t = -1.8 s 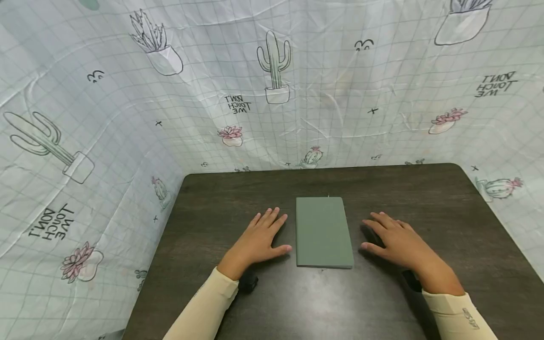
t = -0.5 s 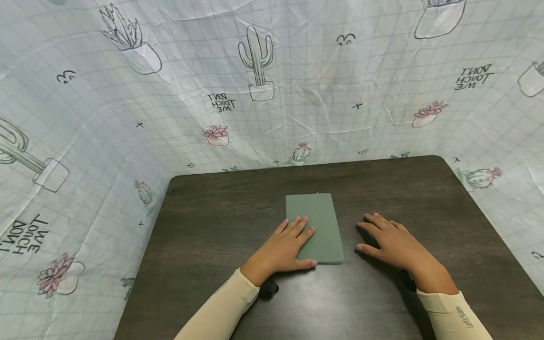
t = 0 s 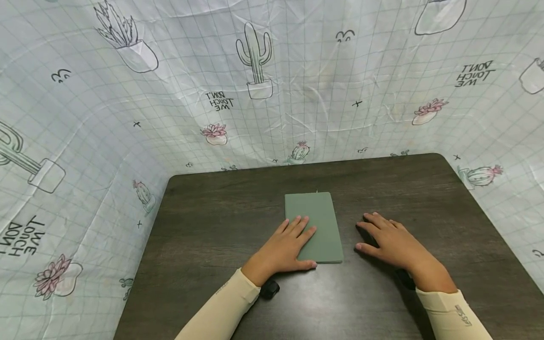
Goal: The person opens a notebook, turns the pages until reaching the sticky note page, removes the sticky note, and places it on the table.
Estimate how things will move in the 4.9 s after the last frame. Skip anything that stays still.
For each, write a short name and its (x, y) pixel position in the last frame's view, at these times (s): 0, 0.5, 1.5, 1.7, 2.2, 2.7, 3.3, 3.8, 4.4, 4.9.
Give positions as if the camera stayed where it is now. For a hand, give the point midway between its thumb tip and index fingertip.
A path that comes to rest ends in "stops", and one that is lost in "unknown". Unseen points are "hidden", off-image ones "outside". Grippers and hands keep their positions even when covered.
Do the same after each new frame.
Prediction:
green notebook: (313, 227) (313, 227) hidden hidden (311, 224) (309, 225) (304, 225) (296, 225) (292, 225) (290, 225)
right hand: (360, 234) (361, 235) (344, 233) (337, 235) (330, 236) (330, 235) unknown

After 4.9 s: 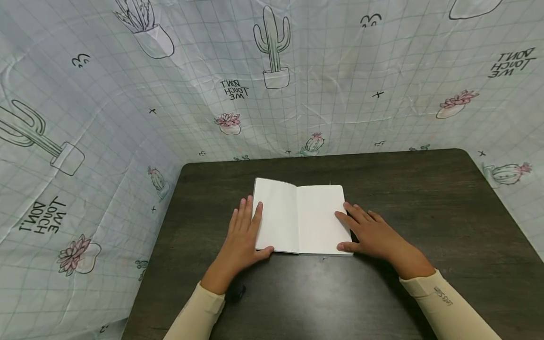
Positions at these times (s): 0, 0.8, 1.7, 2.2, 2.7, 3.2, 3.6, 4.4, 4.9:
left hand: (271, 227) (281, 229) (299, 234) (301, 235) unknown

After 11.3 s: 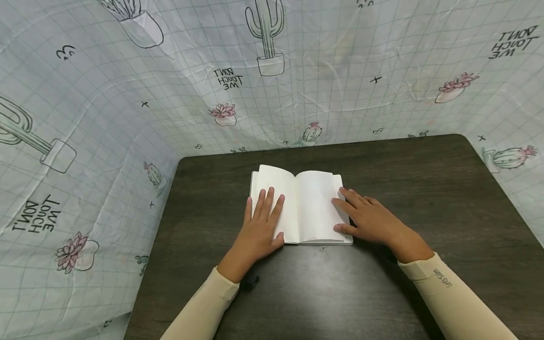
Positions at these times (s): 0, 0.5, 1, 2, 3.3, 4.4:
left hand: (286, 215) (301, 214) unknown

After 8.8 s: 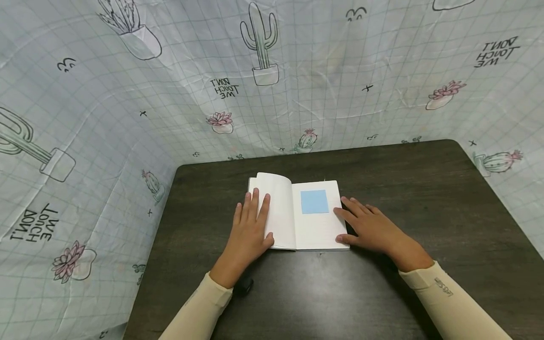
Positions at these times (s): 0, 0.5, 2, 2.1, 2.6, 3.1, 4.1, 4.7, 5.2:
left hand: (274, 215) (292, 215) unknown

